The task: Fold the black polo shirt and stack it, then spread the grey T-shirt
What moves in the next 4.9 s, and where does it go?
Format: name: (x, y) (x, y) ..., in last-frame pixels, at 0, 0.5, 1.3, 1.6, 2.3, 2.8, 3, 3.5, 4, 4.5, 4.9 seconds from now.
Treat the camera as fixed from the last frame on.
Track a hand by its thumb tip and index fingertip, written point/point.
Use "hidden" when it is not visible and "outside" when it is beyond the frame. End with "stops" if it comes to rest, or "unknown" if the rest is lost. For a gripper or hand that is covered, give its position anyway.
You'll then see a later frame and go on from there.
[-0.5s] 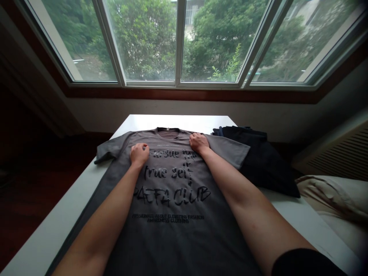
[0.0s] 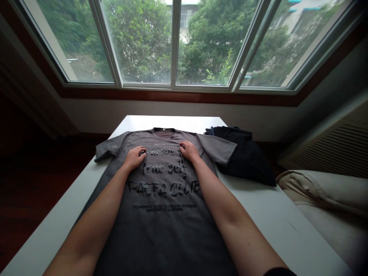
left hand: (145, 153)/(146, 150) (136, 156)/(138, 154) (136, 163)/(138, 158) (138, 164)/(139, 157) unknown
right hand: (180, 147)/(180, 144) (187, 152)/(186, 148) (185, 155)/(185, 149) (162, 160)/(164, 152) (178, 158)/(182, 151) (175, 161)/(177, 152) (171, 163)/(173, 154) (173, 162)/(173, 154) (172, 162)/(172, 155) stops

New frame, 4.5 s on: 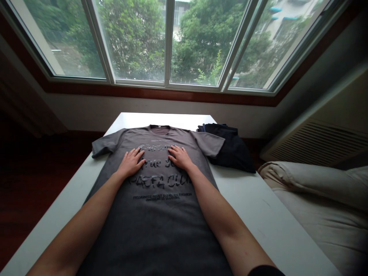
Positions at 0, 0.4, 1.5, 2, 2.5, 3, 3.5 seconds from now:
right hand: (169, 157)/(168, 150) (167, 156)/(166, 149) (163, 152)/(165, 148) (157, 159)/(158, 149) (169, 151)/(173, 144) (170, 150)/(173, 143) unknown

